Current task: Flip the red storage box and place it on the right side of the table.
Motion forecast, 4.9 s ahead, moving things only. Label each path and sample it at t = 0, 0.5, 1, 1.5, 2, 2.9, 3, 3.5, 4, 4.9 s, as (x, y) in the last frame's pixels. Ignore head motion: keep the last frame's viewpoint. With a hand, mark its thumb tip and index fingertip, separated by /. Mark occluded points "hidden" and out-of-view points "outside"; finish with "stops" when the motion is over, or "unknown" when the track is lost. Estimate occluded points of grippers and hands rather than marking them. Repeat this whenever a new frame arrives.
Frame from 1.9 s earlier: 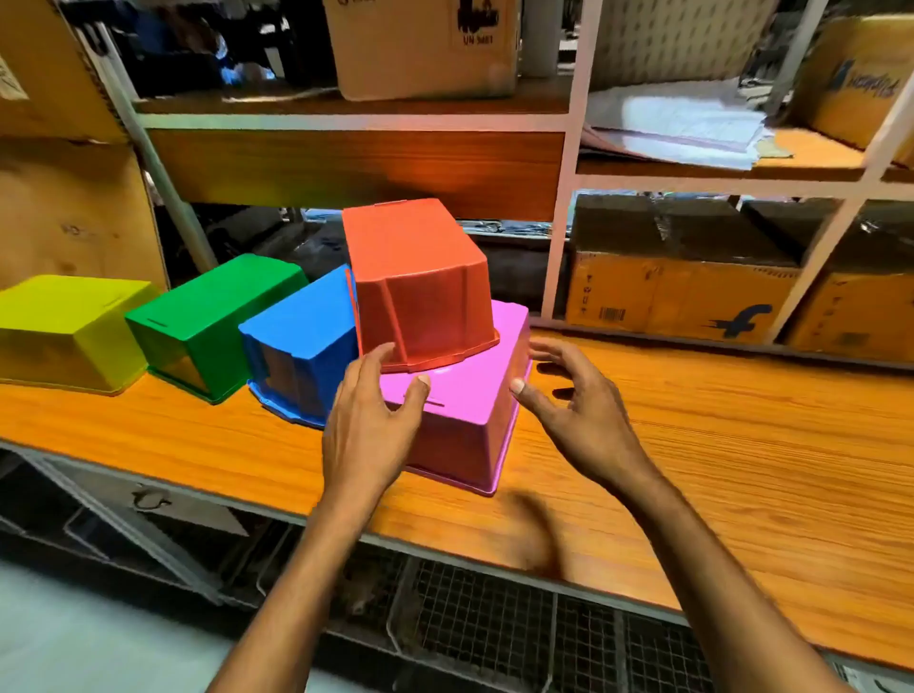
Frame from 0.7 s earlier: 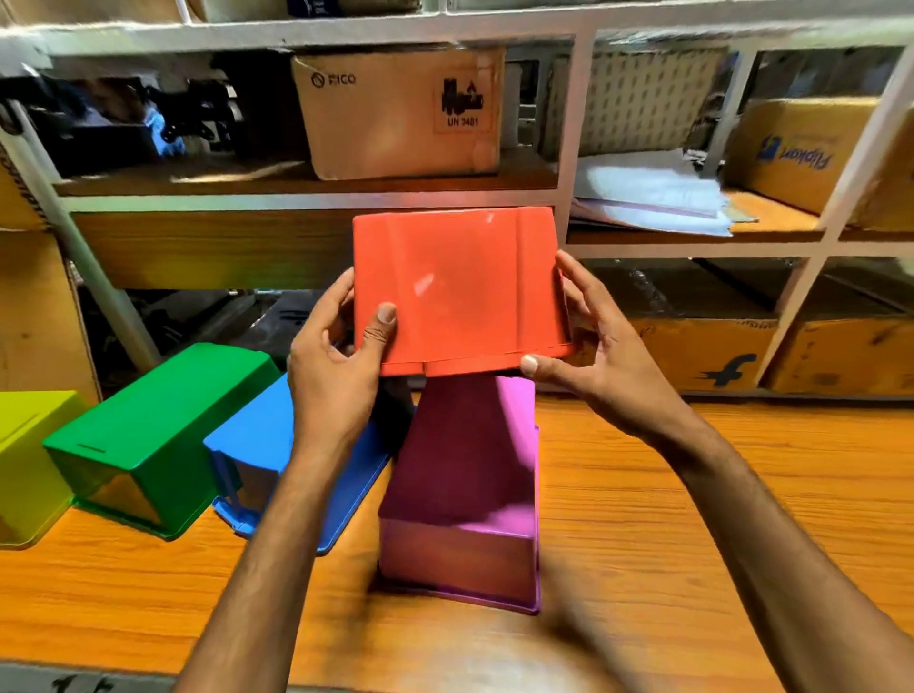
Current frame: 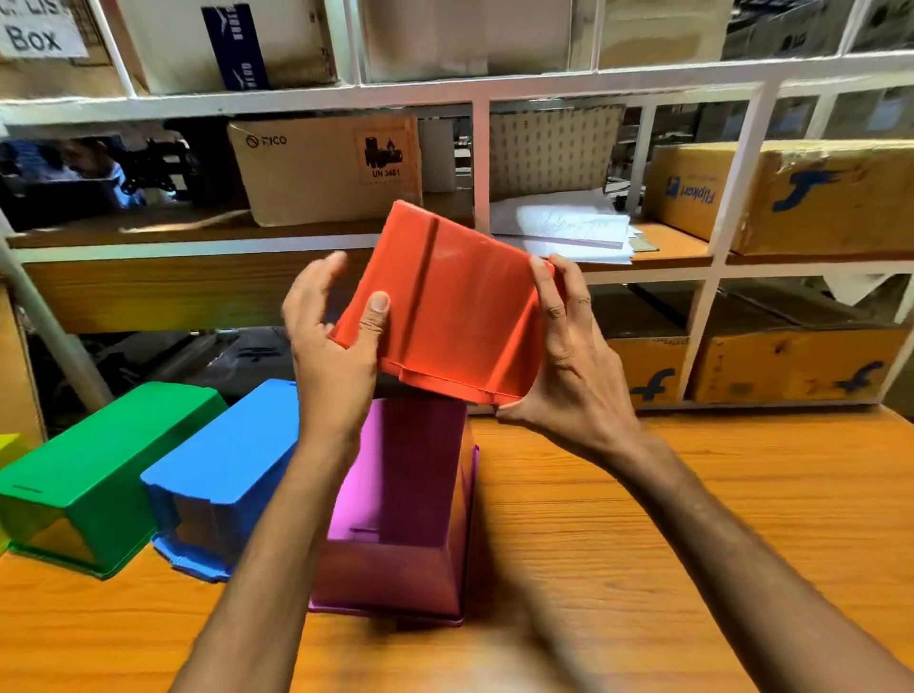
red plastic storage box: (448, 306) (473, 369) (522, 382) (565, 364) (756, 453) outside outside outside (892, 473) (865, 452)
left hand: (382, 294)/(336, 269) (468, 345)/(463, 328) (537, 521)/(572, 515) (453, 425)/(427, 399) (655, 454)/(655, 425) outside outside outside outside outside
right hand: (476, 405)/(545, 259) (600, 367)/(608, 323) (535, 332)/(548, 310) (681, 394)/(690, 332) (909, 558)/outside outside outside outside outside outside

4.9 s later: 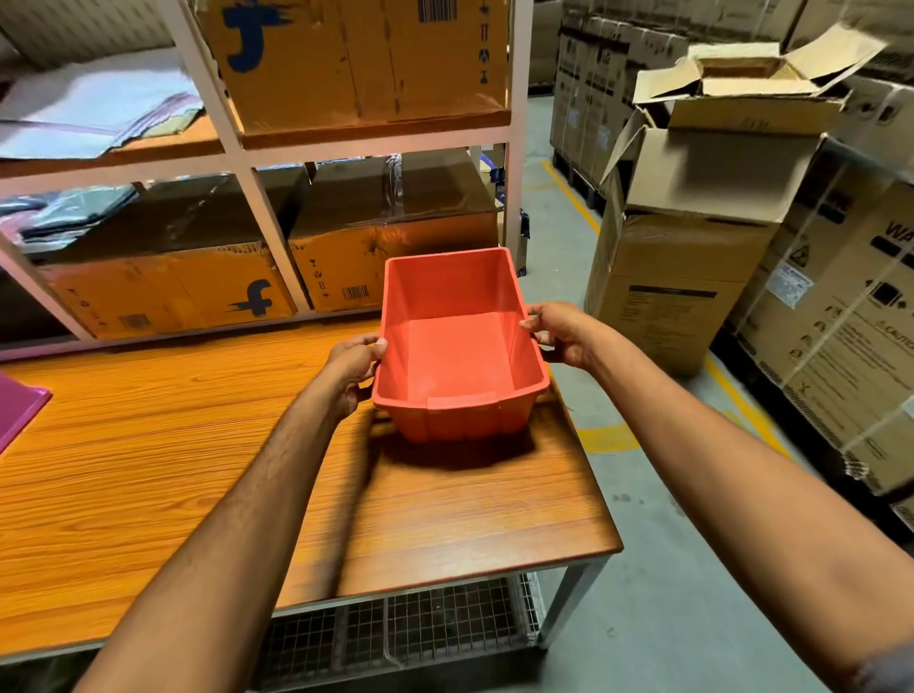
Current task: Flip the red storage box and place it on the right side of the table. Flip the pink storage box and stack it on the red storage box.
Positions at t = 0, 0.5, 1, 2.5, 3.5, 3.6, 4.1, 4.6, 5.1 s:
red plastic storage box: (457, 347) (436, 340) stops
pink plastic storage box: (17, 409) (17, 409) (17, 409) (17, 409) outside outside outside outside outside
left hand: (386, 346)/(395, 337) (364, 347)/(352, 341) (297, 548)/(256, 498) outside outside outside outside outside outside
right hand: (528, 332)/(509, 319) (546, 329)/(537, 306) (442, 504)/(431, 462) outside outside outside outside outside outside

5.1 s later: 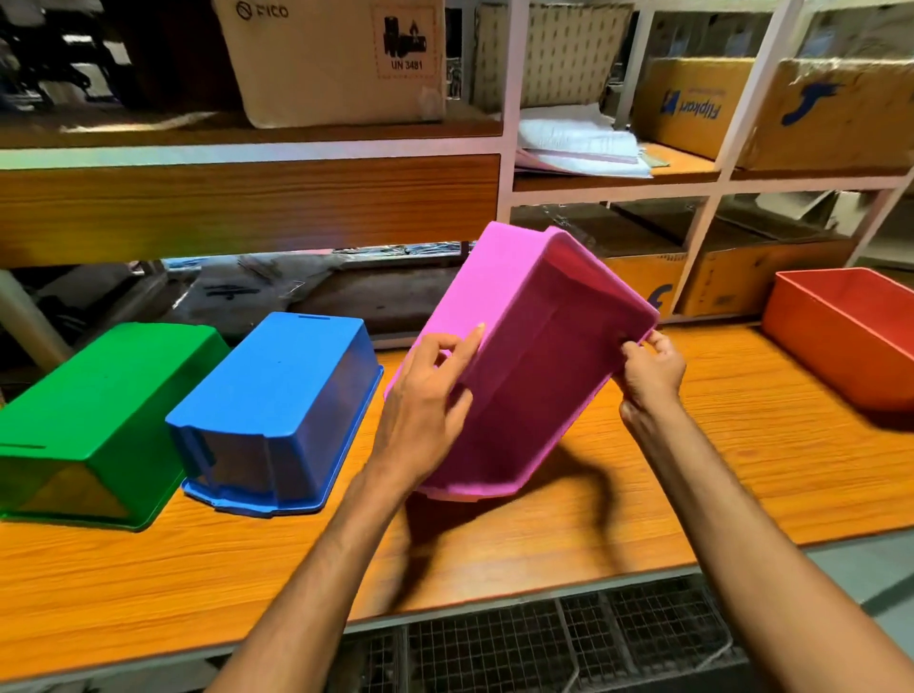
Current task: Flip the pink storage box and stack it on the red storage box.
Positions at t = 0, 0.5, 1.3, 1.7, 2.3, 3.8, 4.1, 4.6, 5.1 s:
pink plastic storage box: (517, 357) (475, 381) (526, 439) (571, 470) outside outside outside outside outside
left hand: (460, 389)/(475, 324) (399, 370)/(399, 336) (441, 378)/(446, 387) (489, 413)/(498, 401) (747, 583)/(765, 500) outside outside outside outside
right hand: (615, 353)/(625, 334) (554, 393)/(544, 352) (616, 376)/(608, 367) (681, 456)/(667, 425) outside outside outside outside outside

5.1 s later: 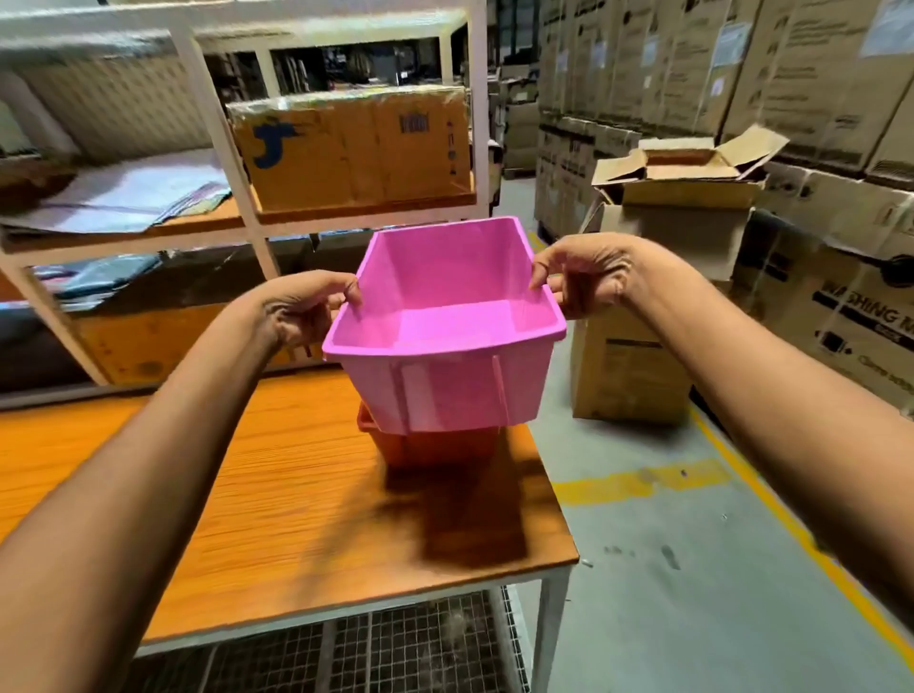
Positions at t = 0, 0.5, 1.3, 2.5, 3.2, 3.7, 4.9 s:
pink plastic storage box: (446, 323) (427, 320) (427, 345) (429, 340) (415, 304) (433, 299) (441, 214)
left hand: (354, 311)/(365, 308) (355, 302)/(360, 300) (359, 359)/(372, 338) (358, 322)/(359, 320) (370, 215)/(389, 195) (372, 217)/(382, 189) (346, 200)/(315, 194)
right hand: (536, 301)/(536, 267) (500, 292)/(512, 262) (485, 344)/(476, 334) (497, 312)/(488, 305) (458, 202)/(434, 161) (478, 192)/(477, 190) (511, 211)/(518, 210)

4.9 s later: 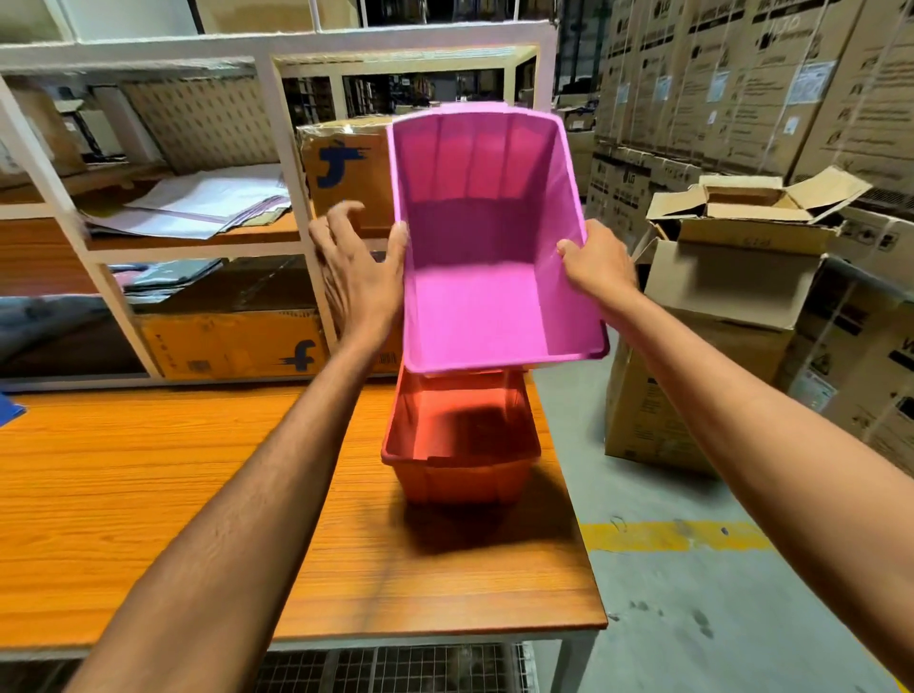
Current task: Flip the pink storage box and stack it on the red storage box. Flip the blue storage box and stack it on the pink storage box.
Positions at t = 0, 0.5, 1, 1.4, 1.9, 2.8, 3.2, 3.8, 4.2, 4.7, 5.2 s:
pink plastic storage box: (491, 243) (451, 314) (478, 371) (478, 376) (489, 377) (474, 357) stops
left hand: (400, 227)/(371, 218) (375, 297)/(376, 294) (404, 356)/(417, 357) (410, 367)/(422, 362) (421, 367)/(425, 366) (401, 362)/(404, 350) (363, 491)/(355, 466) outside outside outside outside
right hand: (565, 247)/(572, 245) (532, 324)/(516, 308) (552, 362)/(536, 354) (554, 375)/(540, 370) (557, 373)/(549, 367) (546, 360)/(543, 353) (488, 486)/(482, 468) outside outside outside outside

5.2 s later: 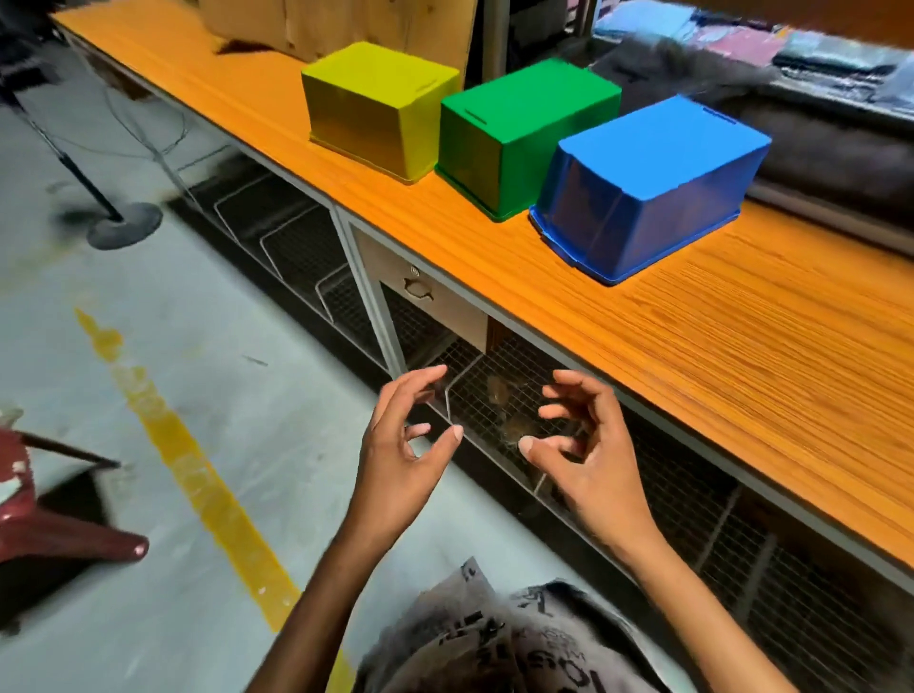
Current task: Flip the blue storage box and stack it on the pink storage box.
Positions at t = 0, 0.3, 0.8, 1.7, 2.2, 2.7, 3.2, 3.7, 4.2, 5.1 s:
blue plastic storage box: (647, 189) (647, 189) (647, 189) (728, 153) (791, 174) (736, 219) (698, 207) (695, 273) (706, 297) (702, 398)
left hand: (456, 426)/(445, 366) (462, 321)/(460, 270) (527, 215)/(525, 173) (594, 80)/(601, 47) (611, 110)/(637, 67) (635, 71)/(657, 37) (610, 153)/(644, 118) (637, 128)/(649, 135) (656, 147)/(673, 150) (602, 251)/(648, 224)
right hand: (521, 441)/(552, 378) (517, 336)/(556, 286) (576, 251)/(612, 227) (666, 172)/(720, 120) (823, 171)/(885, 134) (687, 230)/(723, 195) (639, 161)/(700, 95) (750, 193)/(778, 190) (773, 240)/(788, 231) (601, 436)/(678, 403)

